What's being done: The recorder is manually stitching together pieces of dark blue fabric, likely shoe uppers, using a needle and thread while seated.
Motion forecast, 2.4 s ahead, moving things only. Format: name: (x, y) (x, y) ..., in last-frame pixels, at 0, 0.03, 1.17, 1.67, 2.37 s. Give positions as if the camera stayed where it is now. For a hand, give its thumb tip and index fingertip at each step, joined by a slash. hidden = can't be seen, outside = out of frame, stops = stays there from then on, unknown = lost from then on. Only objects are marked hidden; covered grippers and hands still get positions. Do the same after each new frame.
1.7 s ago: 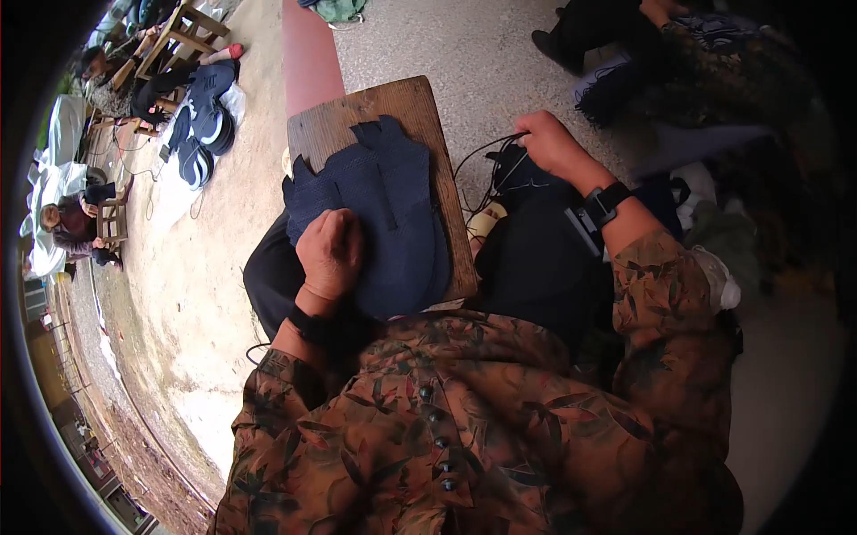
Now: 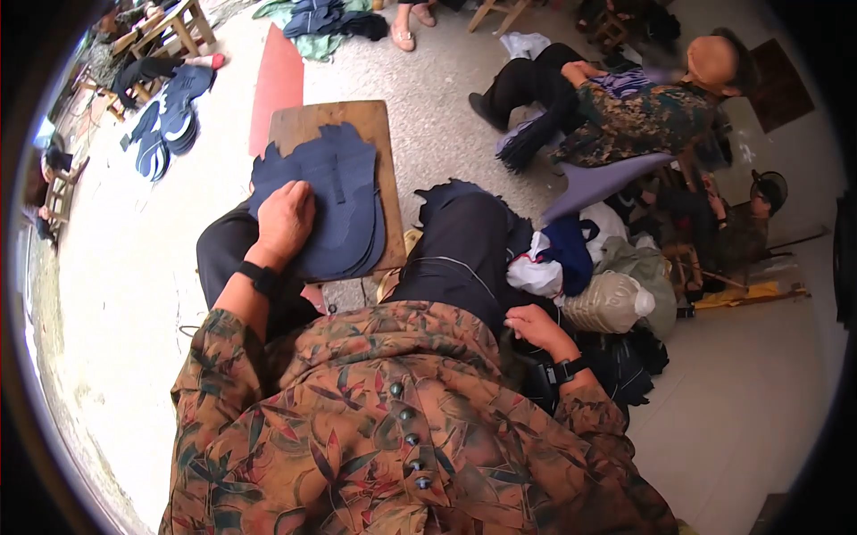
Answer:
black cord: (490, 292) (487, 292) (347, 214) (304, 183) (333, 230)
left hand: (309, 197)/(307, 194) (309, 198)/(308, 194) (322, 176)/(362, 203) (306, 177)/(324, 186) (314, 193)/(344, 206)
right hand: (511, 321)/(515, 326) (507, 322)/(511, 327) (363, 271)/(349, 259) (359, 319)/(347, 311) (342, 220)/(333, 218)

